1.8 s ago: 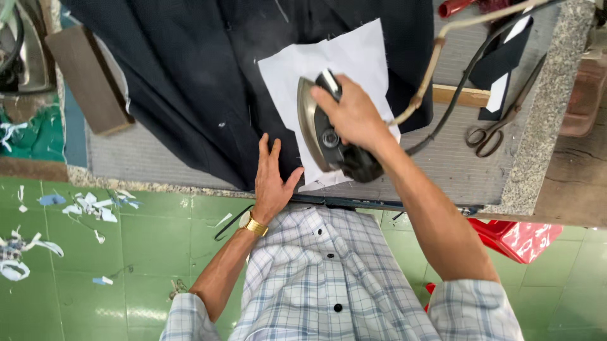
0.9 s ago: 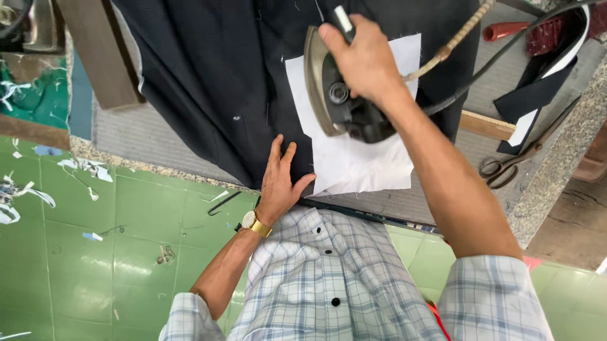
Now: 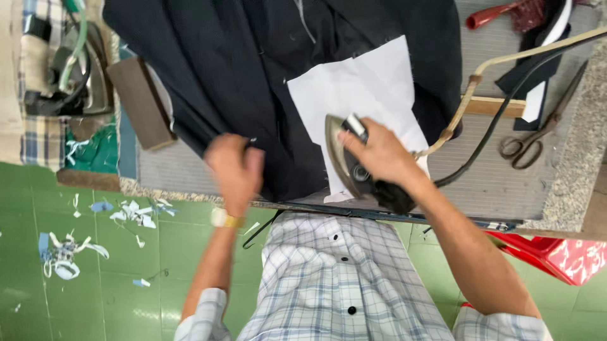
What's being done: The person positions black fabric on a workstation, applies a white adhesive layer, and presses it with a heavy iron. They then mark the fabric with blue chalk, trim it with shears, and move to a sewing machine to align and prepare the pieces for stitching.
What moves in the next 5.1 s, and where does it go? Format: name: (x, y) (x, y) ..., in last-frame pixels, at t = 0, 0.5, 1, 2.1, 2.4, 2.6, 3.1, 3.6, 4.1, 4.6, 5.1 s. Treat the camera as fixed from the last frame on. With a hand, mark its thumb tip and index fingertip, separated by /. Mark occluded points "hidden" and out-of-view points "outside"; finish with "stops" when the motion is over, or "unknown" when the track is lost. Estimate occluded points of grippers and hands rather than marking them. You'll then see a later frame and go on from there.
steam iron with black handle: (361, 165) (329, 107) (339, 95) (495, 182) outside outside outside outside stops
brown wooden block: (141, 102) (134, 95) (151, 178) (348, 112) (351, 113) (347, 115) (358, 112) (358, 111) (342, 114) (343, 119) (168, 142)
white pressing cloth: (360, 102) (360, 102) (360, 102) (360, 102) (360, 102) (360, 102) (360, 102) (360, 102) (360, 102) (360, 102) (372, 138)
left hand: (253, 149)/(243, 138) (161, 110)/(126, 96) (152, 176)/(135, 165) (365, 136)/(348, 110) (362, 139)/(347, 111) (359, 141)/(342, 115) (372, 133)/(352, 112) (375, 134)/(354, 113) (362, 139)/(341, 116) (366, 144)/(346, 116) (208, 152)/(181, 136)
right hand: (339, 135)/(350, 136) (301, 68)/(316, 78) (308, 50)/(325, 59) (476, 163)/(479, 170) (596, 162)/(606, 180) outside outside outside outside (414, 172)/(420, 163) (370, 182)/(376, 176)

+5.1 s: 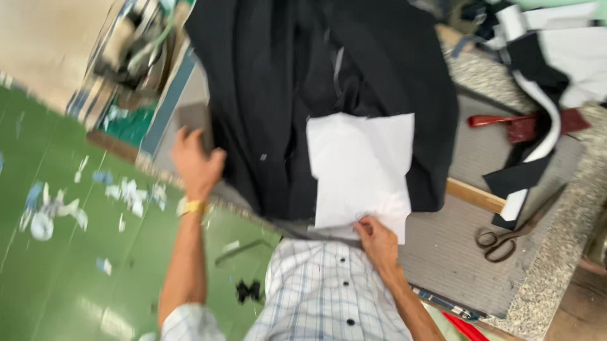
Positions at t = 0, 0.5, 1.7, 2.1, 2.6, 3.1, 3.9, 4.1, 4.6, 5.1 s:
brown wooden block: (194, 131) (183, 124) (189, 124) stops
white pressing cloth: (361, 175) (449, 105) (552, 44) stops
blue tailor's chalk: hidden hidden (440, 12) (384, 170) (372, 196) (352, 205) (350, 207) (350, 207) (347, 207) (345, 209)
left hand: (223, 150)/(207, 130) (224, 96)/(223, 82) (346, 72)/(352, 51) (310, 154)/(304, 127) (307, 195)/(315, 183) (325, 215)/(338, 209) stops
right hand: (355, 225)/(362, 222) (531, 93)/(527, 97) (443, 5)/(446, 16) (384, 174)/(380, 169) (371, 199)/(367, 191) (356, 206)/(351, 199) (355, 208)/(350, 203) stops

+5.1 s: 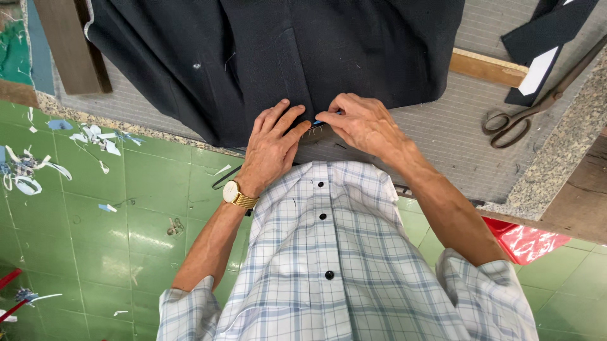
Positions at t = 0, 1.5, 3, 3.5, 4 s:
blue tailor's chalk: (318, 123) (378, 61) hidden hidden hidden
left hand: (297, 134)/(310, 124) (270, 110)/(277, 101) (282, 39)/(296, 31) outside/(321, 1) unknown
right hand: (332, 120)/(319, 117) (383, 59)/(378, 58) outside unknown

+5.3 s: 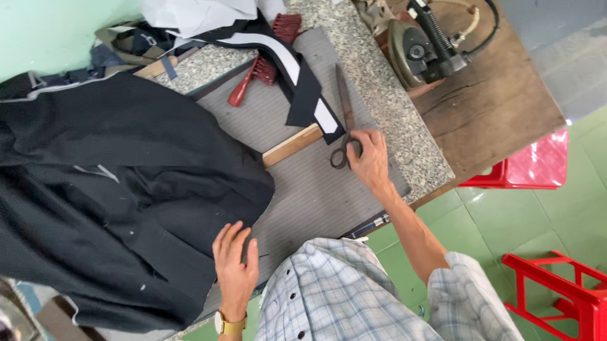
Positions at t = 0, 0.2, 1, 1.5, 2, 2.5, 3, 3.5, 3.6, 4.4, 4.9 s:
large black garment: (123, 199) (123, 199) (123, 199) (123, 199) (123, 199) (161, 206) (162, 188) (145, 179) (125, 191) outside outside
black fabric strips with white interfacing: (296, 74) (296, 74) (306, 55) (350, 113) (345, 99) (340, 92) (338, 86) (346, 148) (343, 166) outside outside
large metal tailor's shears: (348, 123) (348, 123) (348, 123) (348, 123) (348, 123) (348, 149) (370, 131) (339, 143) (326, 201) outside outside
left hand: (253, 242)/(249, 231) (247, 253)/(244, 241) (222, 273)/(211, 265) (220, 270)/(202, 264) (224, 268)/(204, 263) (217, 265)/(202, 255) (205, 254)/(196, 248) (210, 243)/(206, 237) (176, 270)/(172, 261) outside outside
right hand: (350, 144)/(352, 132) (318, 108)/(327, 84) (317, 64)/(317, 63) (362, 160)/(371, 159) (336, 143)/(361, 140) (352, 143)/(373, 133) (370, 129)/(378, 137) (366, 158)/(367, 160) (351, 170)/(354, 172) outside outside

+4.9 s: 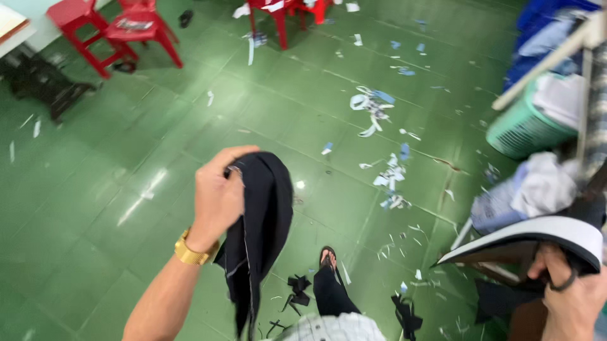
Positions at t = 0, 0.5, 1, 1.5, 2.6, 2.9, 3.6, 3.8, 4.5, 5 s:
large black garment: (258, 223) (161, 60) outside outside hidden hidden outside outside outside outside
black fabric strips with white interfacing: (541, 237) (308, 28) outside outside outside outside outside outside outside outside
large metal tailor's shears: (541, 260) outside outside outside outside outside outside outside outside outside
left hand: (232, 178)/(259, 156) (117, 86)/(121, 70) (20, 9)/outside outside unknown
right hand: (544, 243)/(540, 267) (312, 42)/(312, 49) outside outside outside outside outside outside outside outside

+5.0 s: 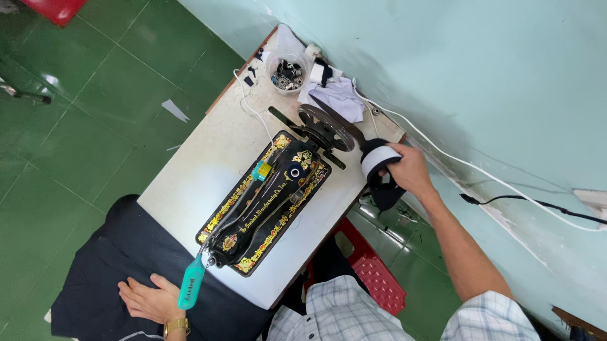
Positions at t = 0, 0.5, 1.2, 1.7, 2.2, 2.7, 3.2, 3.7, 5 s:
black fabric strips with white interfacing: (381, 166) (428, 185) (362, 267) (323, 278) (340, 303) (356, 306) (366, 285) (337, 295) (326, 258)
right hand: (391, 164)/(375, 155) (459, 203)/(445, 202) (375, 280)/(374, 283) (334, 280)/(335, 279) (354, 303)/(355, 301) (365, 306)/(361, 300) (375, 281)/(367, 285) (343, 278)/(336, 282) (332, 249)/(328, 245)

